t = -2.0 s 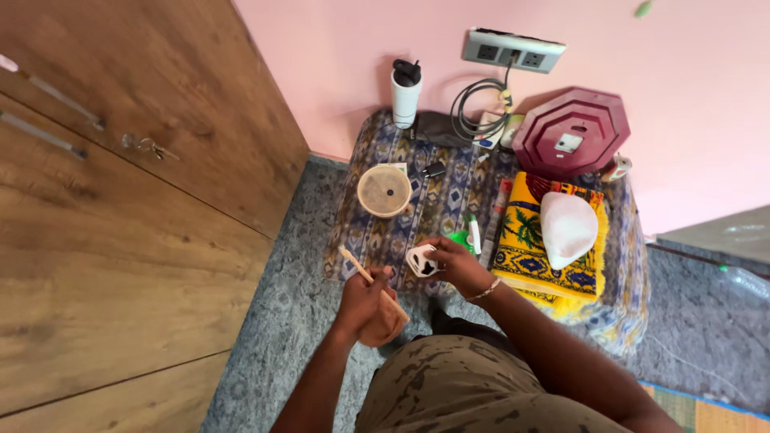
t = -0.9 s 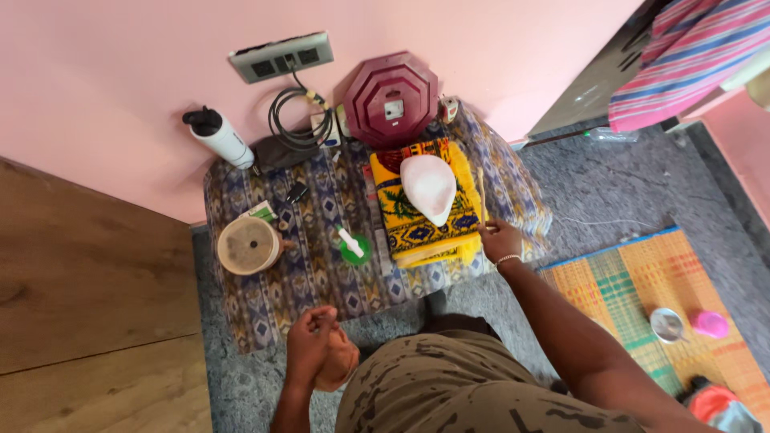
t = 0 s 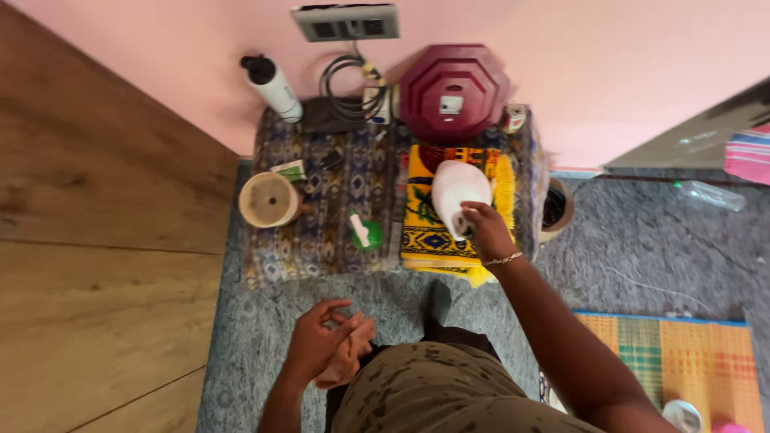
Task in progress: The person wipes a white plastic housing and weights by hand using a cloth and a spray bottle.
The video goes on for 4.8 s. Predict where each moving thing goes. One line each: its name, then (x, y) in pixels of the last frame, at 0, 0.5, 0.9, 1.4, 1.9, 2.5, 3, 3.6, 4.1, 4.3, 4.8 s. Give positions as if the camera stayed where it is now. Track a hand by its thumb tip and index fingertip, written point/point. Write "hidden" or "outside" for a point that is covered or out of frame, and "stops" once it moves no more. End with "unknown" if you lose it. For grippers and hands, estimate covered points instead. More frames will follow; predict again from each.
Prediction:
small white plastic housing: (462, 225) (295, 301) (276, 311) (260, 309) (297, 275) (306, 315) (308, 304) (267, 295) (286, 333) (269, 315) (264, 383)
orange cloth: (345, 352) (284, 358) (263, 371) (270, 362) (274, 328) (270, 356) (272, 341) (260, 352) (274, 367) (292, 379) (271, 392)
green spray bottle: (365, 233) (365, 233) (365, 233) (362, 253) (336, 373) outside (352, 373) (372, 224) (376, 229) stops
left hand: (354, 321)/(349, 303) (284, 315)/(295, 309) (262, 322)/(270, 312) (247, 319)/(253, 311) (284, 290)/(292, 281) (285, 314)/(306, 316) (289, 304)/(300, 308) (259, 305)/(265, 295) (266, 343)/(280, 327) (254, 336)/(264, 322) (273, 404)/(282, 388)
right hand: (467, 213)/(461, 211) (303, 289)/(305, 287) (356, 262)/(376, 250) (361, 254)/(369, 239) (321, 344)/(330, 324) outside (332, 344)/(346, 332) (363, 225)/(384, 208) (286, 329)/(275, 322) (313, 362)/(301, 340) (275, 399)/(281, 389)

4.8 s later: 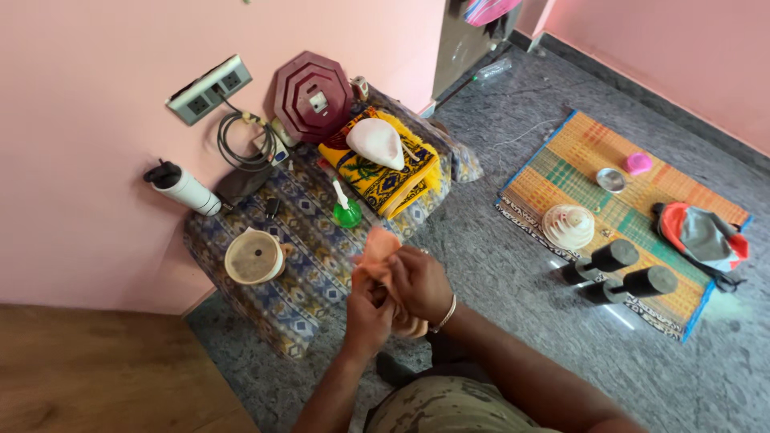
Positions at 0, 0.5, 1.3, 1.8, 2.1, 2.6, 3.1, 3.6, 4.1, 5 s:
small white plastic housing: (378, 292) (443, 290) (538, 268) (471, 275) (424, 268) (323, 229) (322, 213) (322, 213) hidden hidden
orange cloth: (387, 267) (463, 275) (550, 296) (520, 268) (451, 280) (462, 261) (470, 257) (501, 233) (574, 243) (663, 214)
left hand: (396, 288)/(392, 278) (432, 277)/(445, 267) (558, 273)/(535, 249) (492, 270)/(477, 259) (424, 269)/(413, 260) (326, 222)/(326, 225) (323, 216)/(320, 218) (372, 238)/(365, 243) (563, 244)/(570, 230) (649, 186)/(649, 186)
right hand: (394, 261)/(391, 264) (484, 245)/(449, 254) (552, 256)/(527, 255) (485, 259)/(476, 246) (442, 238)/(438, 238) (455, 242)/(460, 245) (471, 237)/(482, 241) (511, 223)/(513, 222) (587, 252)/(578, 253) (680, 241)/(672, 244)

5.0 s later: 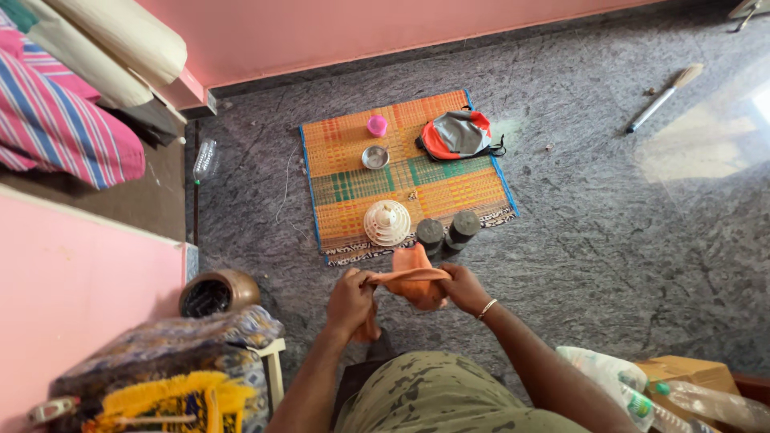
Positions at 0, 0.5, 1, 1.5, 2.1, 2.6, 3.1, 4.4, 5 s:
orange cloth: (407, 279) (366, 214) (321, 173) (262, 151) (241, 73) (288, 22) (338, 53) (354, 121) (360, 139)
steel bowl with spoon: (375, 158) (375, 158) (375, 158) (375, 158) (375, 158) (375, 158) (375, 158) (349, 200) hidden
pink plastic container: (377, 125) (377, 125) (377, 125) (377, 125) (377, 125) (377, 125) (377, 125) (384, 135) (370, 161)
left hand: (373, 283)/(373, 279) (357, 223)/(355, 203) (297, 156)/(303, 161) (269, 130)/(268, 139) (256, 79)/(260, 83) (296, 37)/(298, 40) (328, 55)/(331, 55) (374, 132)/(372, 131) (373, 153)/(377, 152)
right hand: (438, 277)/(437, 283) (387, 212)/(382, 211) (347, 167)/(345, 164) (330, 135)/(336, 140) (341, 145)/(346, 155) (357, 108)/(358, 118) (349, 128)/(348, 131) (333, 205)/(332, 205) (304, 293)/(305, 292)

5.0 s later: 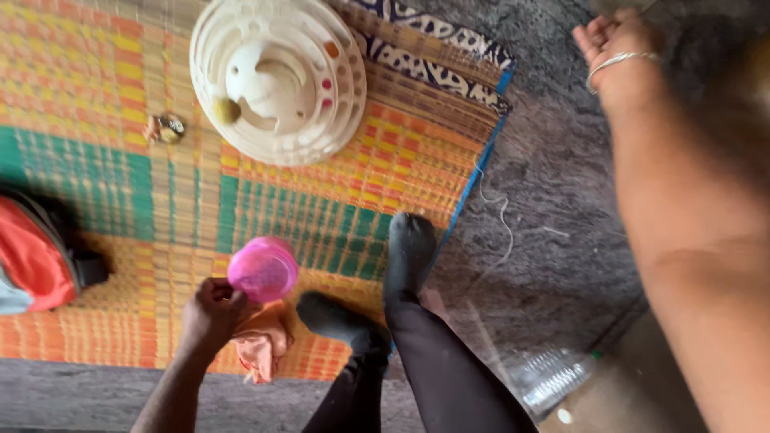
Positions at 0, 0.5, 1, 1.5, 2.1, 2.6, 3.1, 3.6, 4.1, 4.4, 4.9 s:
orange cloth: (261, 340) (265, 316) (262, 336) (257, 368) outside hidden hidden hidden hidden hidden hidden
pink plastic container: (263, 269) (286, 233) (279, 251) (247, 305) outside hidden hidden hidden hidden hidden hidden
cream tiered ball-track toy: (278, 78) (278, 78) (302, 78) (563, 177) (766, 373) hidden hidden hidden hidden hidden hidden
left hand: (243, 291)/(230, 288) (264, 253)/(255, 248) (262, 267)/(255, 261) (240, 332)/(217, 324) outside unknown
right hand: (619, 7)/(611, 10) (391, 69)/(392, 74) (387, 115)/(385, 112) (597, 266)/(585, 256) outside/(737, 397) unknown

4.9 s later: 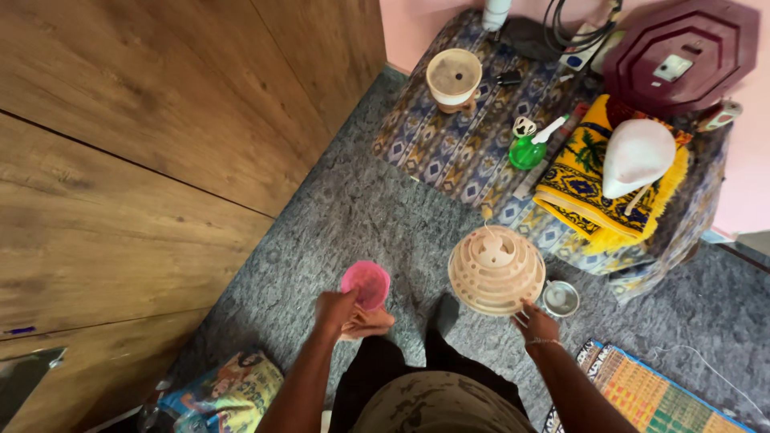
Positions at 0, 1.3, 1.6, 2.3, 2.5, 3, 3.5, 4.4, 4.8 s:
orange cloth: (367, 322) (371, 232) (424, 191) (487, 141) (490, 140) (494, 140) (497, 134) (523, 102) (590, 260)
pink plastic container: (366, 285) (400, 199) (462, 155) (532, 88) (547, 82) (558, 87) (562, 78) (575, 119) (681, 259)
cream tiered ball-track toy: (497, 271) (500, 274) (559, 263) (638, 291) (643, 288) (644, 283) (635, 275) (677, 358) (712, 421)
left hand: (357, 288)/(349, 305) (390, 196)/(378, 206) (449, 153)/(433, 160) (528, 88)/(510, 91) (543, 81)/(525, 88) (550, 84)/(533, 95) (555, 75)/(538, 85) (558, 90)/(556, 104) (652, 241)/(634, 250)
right hand: (525, 298)/(519, 293) (525, 316)/(516, 311) (576, 310)/(566, 305) (623, 333)/(617, 324) (619, 323)/(615, 318) (615, 311)/(612, 307) (605, 308)/(604, 305) (654, 397)/(650, 389) outside

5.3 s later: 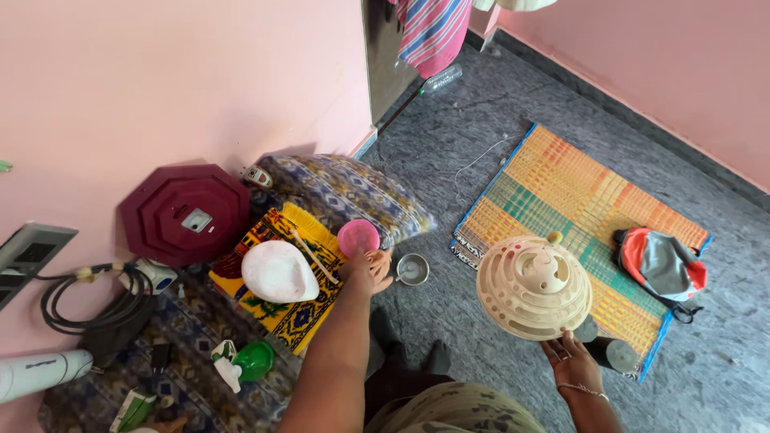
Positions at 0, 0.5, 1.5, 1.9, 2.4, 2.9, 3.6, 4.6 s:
orange cloth: (378, 272) (389, 294) outside outside outside outside outside outside
cream tiered ball-track toy: (534, 287) (510, 282) (371, 356) (326, 383) (328, 394) outside stops
left hand: (368, 248)/(371, 259) (377, 265)/(377, 271) (343, 412)/(342, 405) outside outside outside stops
right hand: (571, 331)/(559, 326) (546, 324)/(536, 320) (427, 363)/(419, 363) (385, 367)/(383, 365) (336, 209)/(341, 205) (315, 224)/(328, 219) (309, 221)/(314, 214) (315, 208)/(315, 197)

